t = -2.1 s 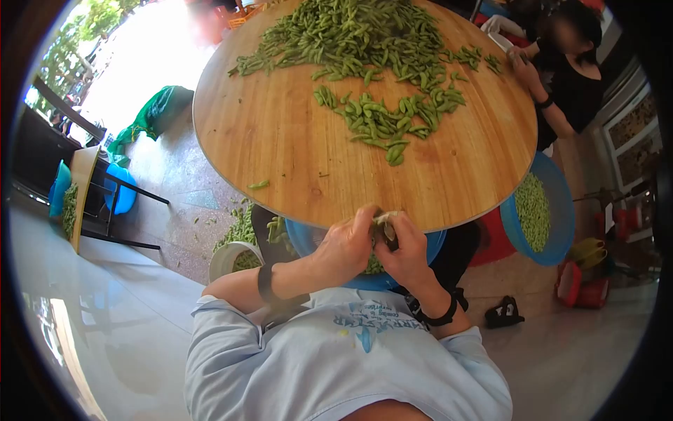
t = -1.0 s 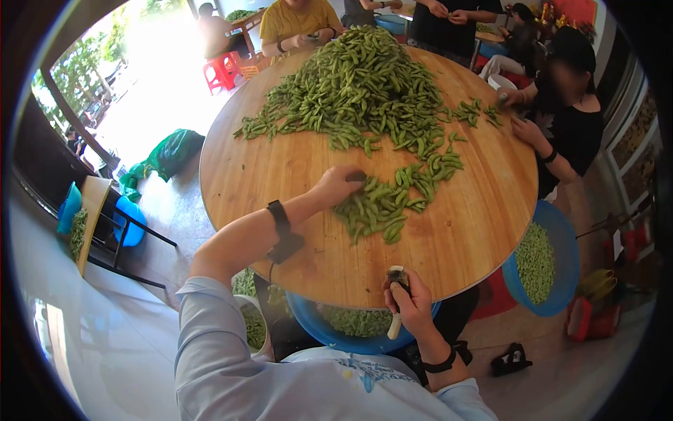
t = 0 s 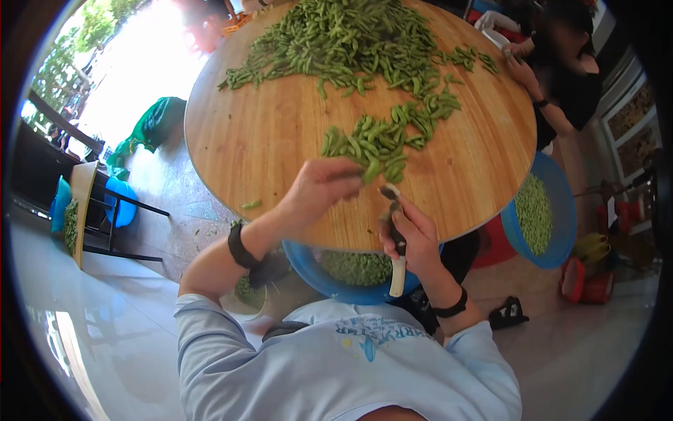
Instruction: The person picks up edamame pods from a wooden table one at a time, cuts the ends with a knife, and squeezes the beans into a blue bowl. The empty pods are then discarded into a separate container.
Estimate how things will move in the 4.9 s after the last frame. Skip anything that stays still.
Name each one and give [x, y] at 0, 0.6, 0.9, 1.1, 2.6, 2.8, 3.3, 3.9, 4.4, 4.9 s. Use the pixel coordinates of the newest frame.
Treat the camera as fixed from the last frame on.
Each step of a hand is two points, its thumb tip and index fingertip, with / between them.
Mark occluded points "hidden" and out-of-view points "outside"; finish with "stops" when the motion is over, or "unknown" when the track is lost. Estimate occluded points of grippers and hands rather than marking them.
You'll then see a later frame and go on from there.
small knife with cream handle: [400, 256] [395, 276] [394, 277] [403, 282] [383, 261] [377, 274] [398, 279] [385, 273] [391, 279] [388, 280]
green edamame pod: [370, 173] [380, 219] [384, 222] [384, 236] [370, 259] [299, 276] hidden hidden hidden hidden
green edamame pod: hidden hidden hidden hidden hidden hidden hidden [377, 218] [372, 232] [376, 223]
left hand: [359, 181]/[364, 178] [364, 225]/[369, 219] [365, 224]/[369, 217] [368, 231]/[374, 230] [358, 275]/[367, 261] [288, 279]/[290, 271] [353, 179]/[344, 172] [368, 224]/[370, 223] [356, 229]/[366, 230] [361, 230]/[366, 217]
right hand: [398, 214]/[385, 193] [393, 237]/[378, 212] [393, 240]/[380, 216] [398, 246]/[379, 230] [377, 255]/[379, 240] [375, 276]/[375, 267] [386, 257]/[381, 239] [386, 233]/[370, 224] [385, 240]/[366, 231] [388, 231]/[375, 229]

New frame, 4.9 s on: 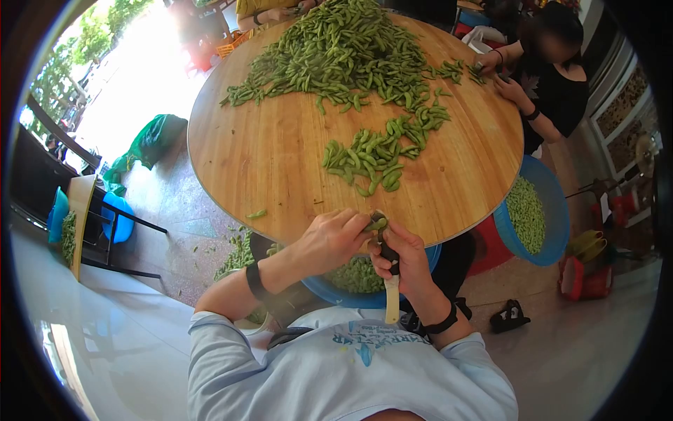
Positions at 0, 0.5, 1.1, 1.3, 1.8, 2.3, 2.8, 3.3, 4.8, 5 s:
small knife with cream handle: [392, 276] [397, 267] [393, 260] [401, 278] [387, 262] [394, 281] [396, 285] [391, 280] [387, 298] [385, 298]
green edamame pod: [379, 224] [379, 235] [373, 254] [374, 256] [368, 259] [371, 270] [377, 279] [365, 272] hidden hidden
left hand: [365, 231]/[369, 218] [370, 242]/[371, 232] [365, 262]/[369, 254] [365, 267]/[369, 257] [370, 272]/[363, 265] [372, 281]/[361, 277] [373, 283]/[371, 287] [358, 280]/[359, 283] [361, 162]/[348, 156] [357, 164]/[352, 153]
right hand: [390, 231]/[378, 229] [384, 237]/[381, 226] [376, 260]/[379, 248] [377, 259]/[376, 255] [370, 264]/[373, 256] [374, 278]/[372, 264] [381, 283]/[380, 271] [378, 280]/[382, 268] [383, 269]/[374, 272] [379, 272]/[368, 270]

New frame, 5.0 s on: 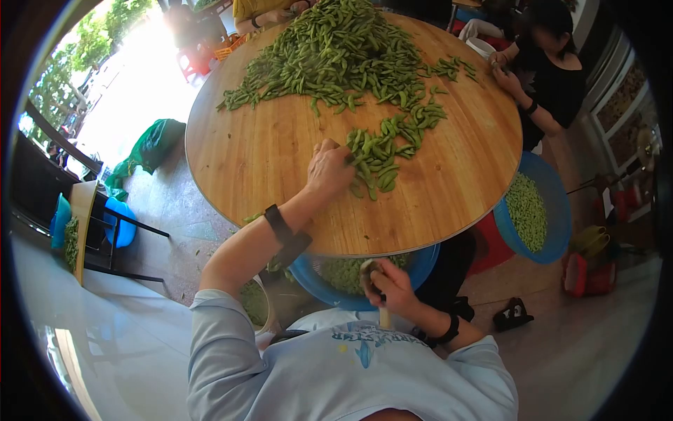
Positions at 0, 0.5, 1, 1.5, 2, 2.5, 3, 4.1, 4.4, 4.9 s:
small knife with cream handle: [381, 300] [391, 274] [389, 274] [398, 284] [393, 285] [394, 249] [380, 267] [389, 262] [378, 271] [383, 270]
green edamame pod: hidden [376, 220] [375, 225] [376, 232] [377, 229] [375, 236] [366, 267] hidden hidden hidden
green edamame pod: hidden hidden hidden hidden hidden hidden hidden hidden [343, 198] [364, 219]
left hand: [351, 166]/[346, 154] [367, 232]/[365, 227] [370, 235]/[366, 228] [372, 241]/[370, 229] [367, 239]/[368, 236] [363, 249]/[367, 238] [355, 275]/[361, 269] [316, 182]/[321, 170] [335, 206]/[336, 202] [354, 226]/[356, 224]
right hand: [374, 273]/[362, 272] [390, 234]/[373, 222] [386, 240]/[370, 231] [395, 235]/[380, 234] [393, 238]/[379, 241] [374, 242]/[383, 223] [376, 267]/[377, 253] [378, 263]/[374, 244] [371, 236]/[355, 220] [374, 235]/[361, 225]

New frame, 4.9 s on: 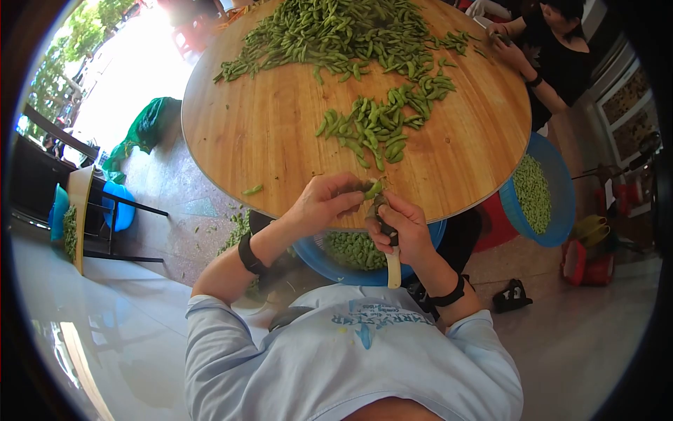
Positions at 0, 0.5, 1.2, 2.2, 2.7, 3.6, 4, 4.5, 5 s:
small knife with cream handle: [392, 245] [392, 251] [396, 264] [397, 229] [390, 257] [396, 256] [399, 259] [393, 227] [405, 234]
green edamame pod: [372, 191] [375, 200] [378, 202] [376, 215] [376, 210] [375, 218] [375, 219] [370, 226] hidden
left hand: [362, 198]/[364, 196] [359, 204]/[364, 199] [366, 213]/[367, 201] [365, 224]/[363, 220] [367, 224]/[369, 197] [369, 226]/[371, 221] [368, 223]/[368, 220] [366, 227]/[366, 222] [295, 255]/[300, 249]
right hand: [384, 208]/[369, 197] [384, 211]/[373, 209] [389, 212]/[377, 208] [377, 222]/[382, 207] [381, 216]/[380, 217] [387, 230]/[371, 210] [384, 234]/[372, 212] [377, 229]/[377, 213] [390, 237]/[389, 224]

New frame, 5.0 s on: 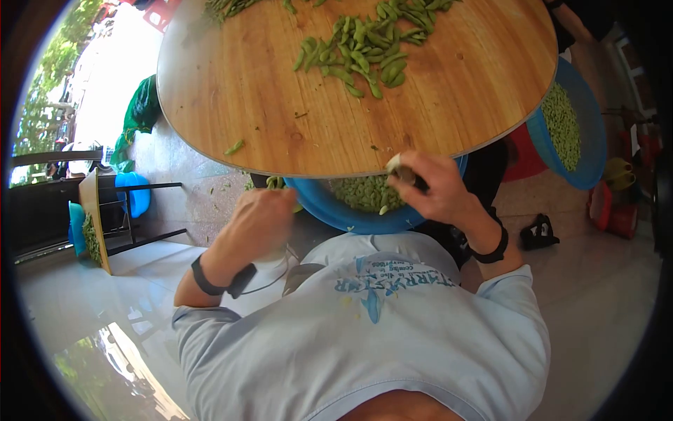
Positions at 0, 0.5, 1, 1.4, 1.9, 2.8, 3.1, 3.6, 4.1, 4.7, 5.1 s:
small knife with cream handle: [413, 180] [441, 158] [441, 156] [439, 155] [436, 162] [395, 211] [390, 215] [399, 207] [410, 191] [409, 174] [399, 192]
green edamame pod piece: hidden hidden hidden hidden hidden [363, 162] [361, 167] [370, 175] [338, 187] hidden hidden
left hand: [287, 215]/[291, 207] [374, 207]/[375, 204] [351, 200]/[356, 202] [350, 200]/[352, 200] [351, 204]/[346, 200] [353, 169]/[356, 161] [350, 175]/[352, 166] [355, 171]/[360, 167] [336, 196]/[339, 187] [289, 60]/[285, 57] [336, 122]/[339, 119]
right hand: [394, 184]/[391, 168] [416, 142]/[416, 134] [416, 144]/[417, 136] [417, 143]/[417, 134] [424, 144]/[420, 136] [381, 181]/[363, 149] [376, 182]/[358, 153] [383, 187]/[363, 163] [389, 192]/[391, 173] [391, 174]/[380, 149] [388, 145]/[368, 114]

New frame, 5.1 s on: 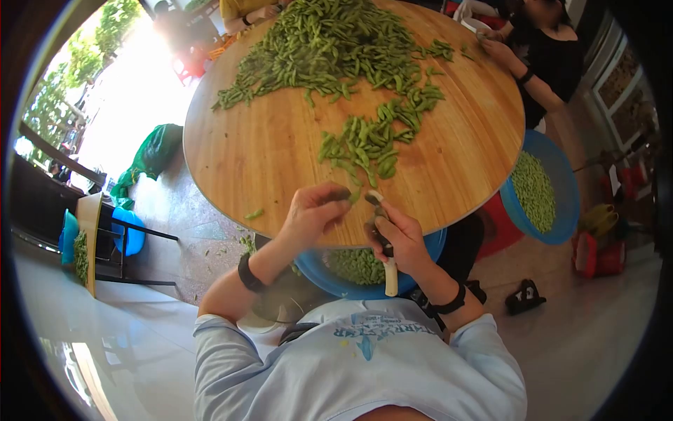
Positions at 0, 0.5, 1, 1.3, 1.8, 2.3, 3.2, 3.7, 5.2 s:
small knife with cream handle: [388, 256] [389, 261] [402, 272] [400, 278] [397, 272] [403, 278] [403, 245] [403, 256] [397, 235]
green edamame pod: [354, 195] [369, 217] [373, 226] [374, 231] [373, 232] [379, 239] hidden hidden hidden
green edamame pod: hidden hidden hidden hidden hidden hidden [332, 138] [384, 204] [378, 228]
left hand: [345, 203]/[347, 201] [361, 220]/[364, 214] [370, 232]/[370, 222] [367, 239]/[368, 227] [369, 229]/[379, 223] [362, 244]/[367, 230] [328, 145]/[327, 137] [373, 208]/[379, 207] [370, 242]/[373, 230]
right hand: [381, 221]/[368, 199] [379, 231]/[365, 208] [390, 231]/[375, 222] [389, 236]/[376, 229] [381, 246]/[372, 224] [385, 250]/[373, 232] [399, 207]/[387, 194] [394, 219]/[377, 200] [384, 230]/[389, 212]

